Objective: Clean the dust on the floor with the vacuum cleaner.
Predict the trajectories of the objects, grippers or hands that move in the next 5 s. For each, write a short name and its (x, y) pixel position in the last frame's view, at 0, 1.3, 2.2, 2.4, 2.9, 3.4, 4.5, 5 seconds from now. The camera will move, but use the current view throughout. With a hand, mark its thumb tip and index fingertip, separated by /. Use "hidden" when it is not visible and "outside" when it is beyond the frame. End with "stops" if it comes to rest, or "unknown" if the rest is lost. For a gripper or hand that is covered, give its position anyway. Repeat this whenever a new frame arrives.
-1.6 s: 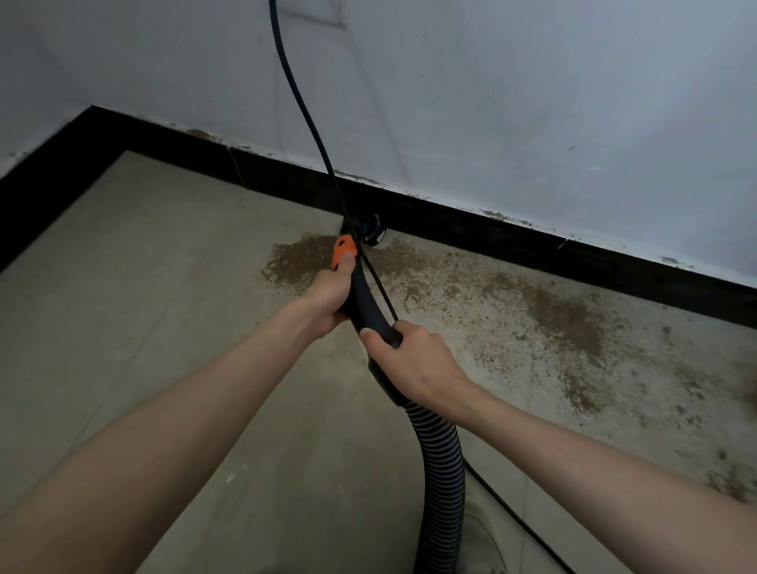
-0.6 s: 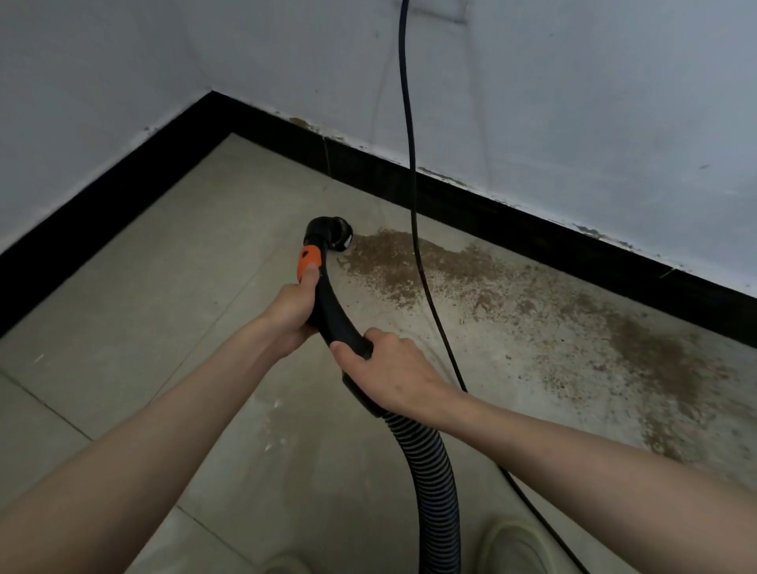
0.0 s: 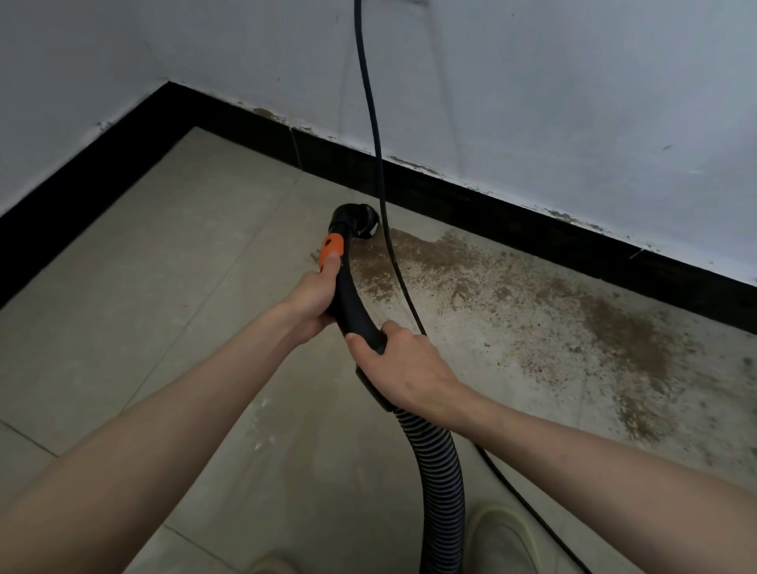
black and orange vacuum wand with hose: (349, 303) (300, 260) (326, 282) (364, 284) (278, 317) (285, 345) (319, 346) (332, 335)
left hand: (336, 251)/(350, 278) (280, 209)/(294, 235) (310, 231)/(322, 256) (349, 232)/(363, 257) (257, 252)/(278, 280) (266, 278)/(287, 309) (307, 290)/(323, 314) (320, 283)/(338, 310)
right hand: (347, 329)/(372, 348) (297, 278)/(317, 299) (327, 304)/(344, 325) (364, 306)/(379, 328) (287, 353)/(309, 365) (289, 388)/(311, 405) (304, 361)/(324, 388) (316, 349)/(342, 373)

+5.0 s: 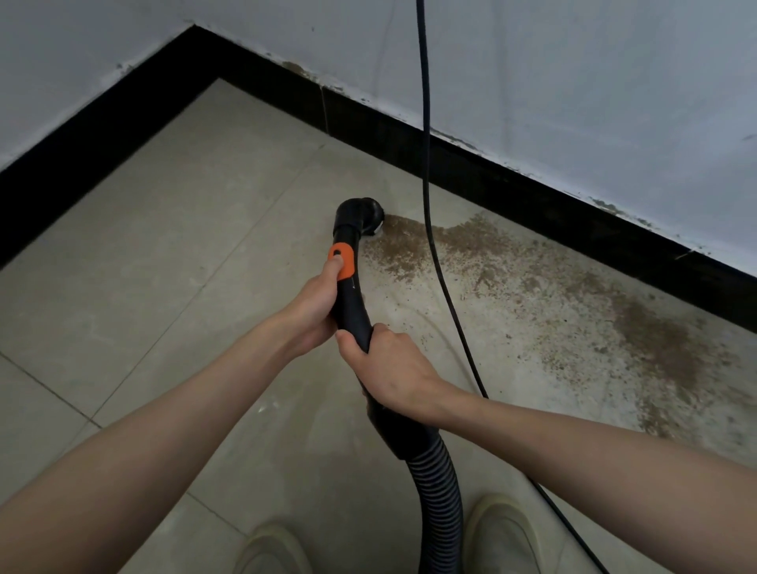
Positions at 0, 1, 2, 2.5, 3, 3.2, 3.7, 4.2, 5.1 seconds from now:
black and orange vacuum wand with hose: (351, 312) (429, 308) (260, 345) (294, 351) (318, 352) (313, 363) (353, 366) (362, 342) (435, 332)
left hand: (343, 257)/(359, 287) (427, 249)/(437, 279) (233, 286)/(257, 308) (268, 297)/(291, 322) (298, 294)/(313, 319) (292, 302)/(307, 328) (336, 302)/(346, 329) (346, 281)/(358, 309) (432, 274)/(437, 303)
right hand: (335, 326)/(359, 352) (408, 317)/(423, 347) (239, 366)/(282, 391) (275, 374)/(316, 401) (300, 371)/(339, 404) (295, 382)/(335, 419) (331, 384)/(368, 419) (342, 356)/(375, 390) (417, 341)/(441, 380)

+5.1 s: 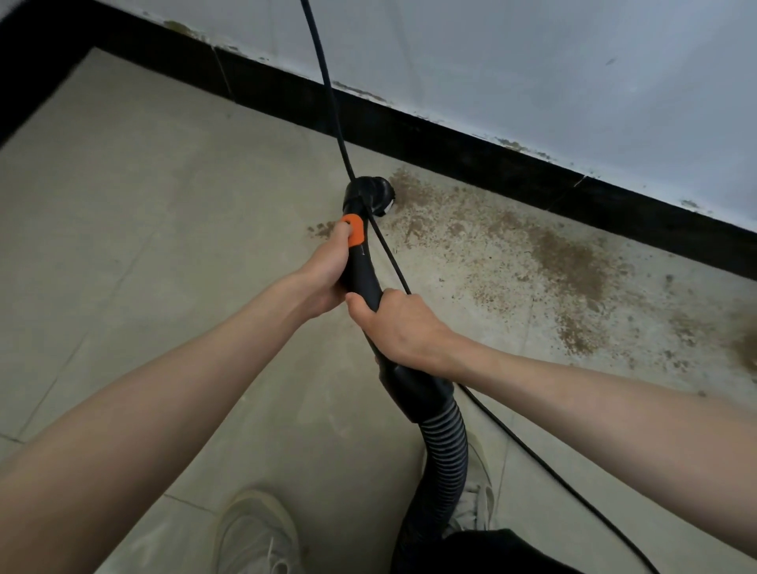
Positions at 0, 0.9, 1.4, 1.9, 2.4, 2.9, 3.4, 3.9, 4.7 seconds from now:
black and orange vacuum wand with hose: (364, 282) (299, 322) (360, 309) (353, 304) (243, 260) outside hidden hidden hidden
left hand: (356, 227)/(365, 254) (280, 261)/(295, 289) (346, 249)/(358, 278) (344, 245)/(356, 274) (225, 195)/(248, 223) unknown
right hand: (346, 291)/(375, 324) (278, 337)/(319, 363) (339, 319)/(367, 355) (336, 316)/(358, 351) (233, 280)/(244, 316) unknown

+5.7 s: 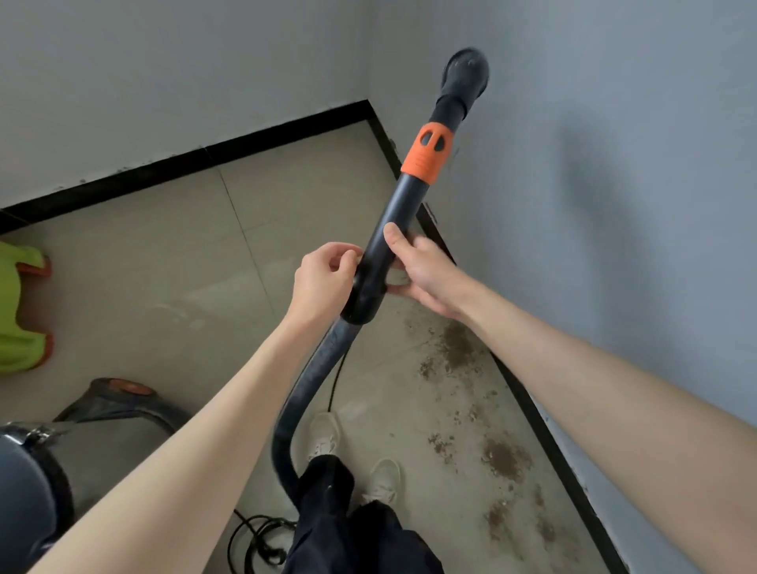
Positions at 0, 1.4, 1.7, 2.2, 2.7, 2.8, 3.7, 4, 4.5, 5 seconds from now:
black and orange vacuum wand with hose: (406, 204) (417, 297) (413, 308) (403, 318) (374, 331) (369, 331) (346, 327) (351, 328) (354, 331) (355, 312)
black power cord: (338, 374) (338, 374) (372, 332) (312, 331) (284, 320) (274, 311) (315, 319) stops
left hand: (347, 254)/(363, 252) (365, 340)/(353, 328) (379, 335)/(378, 336) (314, 335)/(315, 332) (282, 323)/(282, 317) (272, 313)/(272, 307) (324, 313)/(325, 321) (347, 315)/(348, 323) (348, 313)/(347, 316) (350, 290)/(355, 297)
right hand: (385, 226)/(373, 236) (407, 303)/(407, 310) (404, 316)/(407, 320) (394, 330)/(401, 330) (370, 348)/(375, 344) (367, 347)/(372, 343) (348, 341)/(354, 331) (348, 342)/(359, 335) (349, 342)/(358, 352) (349, 321)/(356, 333)

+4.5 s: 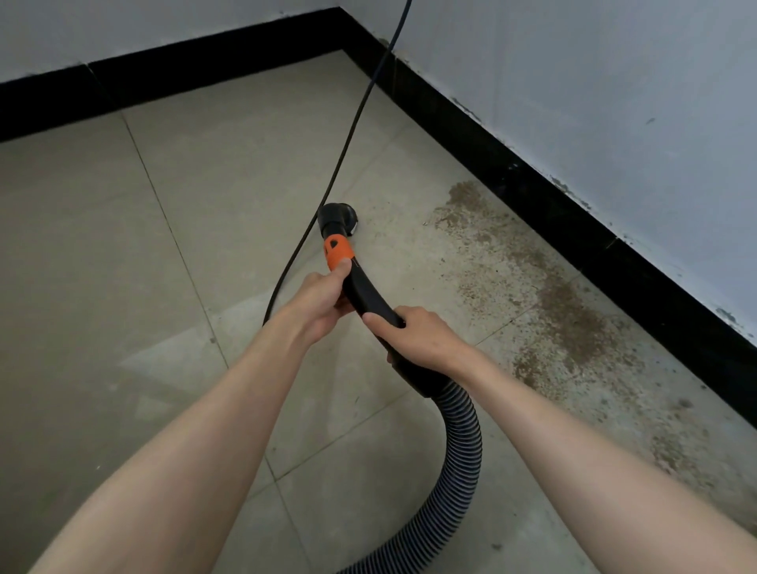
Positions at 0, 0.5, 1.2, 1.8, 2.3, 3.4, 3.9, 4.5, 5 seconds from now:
black and orange vacuum wand with hose: (367, 296) (363, 261) (377, 304) (395, 313) (396, 262) (437, 387) (363, 332) (407, 394) (422, 455)
left hand: (348, 261)/(349, 280) (347, 222)/(359, 239) (363, 259)/(375, 277) (380, 268)/(385, 282) (384, 222)/(391, 240) (426, 319)/(432, 346) (340, 270)/(349, 291) (374, 324)/(371, 342) (396, 374)/(395, 397)
right hand: (360, 312)/(385, 338) (352, 272)/(373, 299) (369, 317)/(388, 348) (383, 324)/(406, 354) (385, 269)/(399, 299) (427, 411)/(452, 449) (356, 347)/(383, 380) (418, 415)/(437, 479) (422, 439)/(435, 504)

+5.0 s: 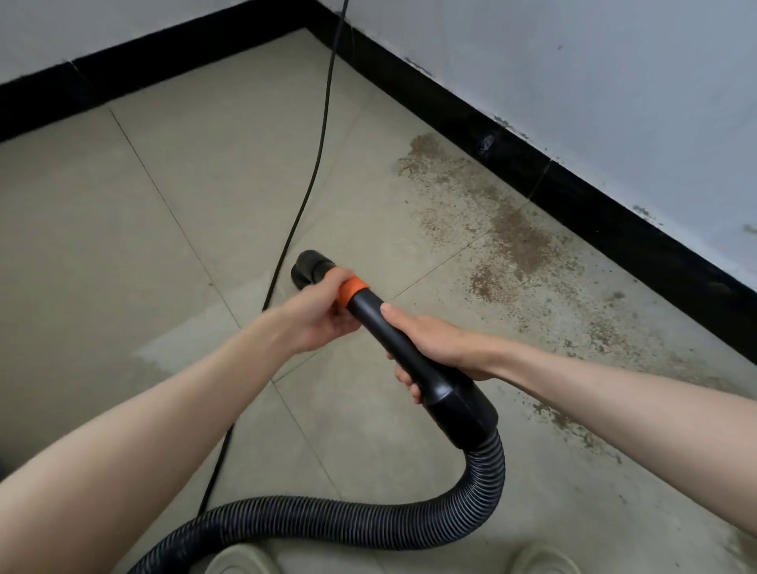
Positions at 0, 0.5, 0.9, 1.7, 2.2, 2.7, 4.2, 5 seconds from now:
black and orange vacuum wand with hose: (381, 327) (391, 303) (410, 273) (404, 234) (412, 199) (423, 170) (519, 252) (486, 226)
left hand: (358, 274)/(360, 293) (360, 245)/(369, 267) (388, 216)/(400, 230) (390, 198)/(402, 220) (401, 167)/(408, 187) (416, 138)/(421, 161) (512, 215)/(503, 243) (476, 191)/(478, 218)
right hand: (374, 304)/(389, 355) (384, 276)/(397, 317) (404, 258)/(417, 292) (403, 246)/(422, 263) (411, 208)/(427, 223) (419, 176)/(429, 191) (519, 264)/(535, 286) (479, 236)/(494, 258)

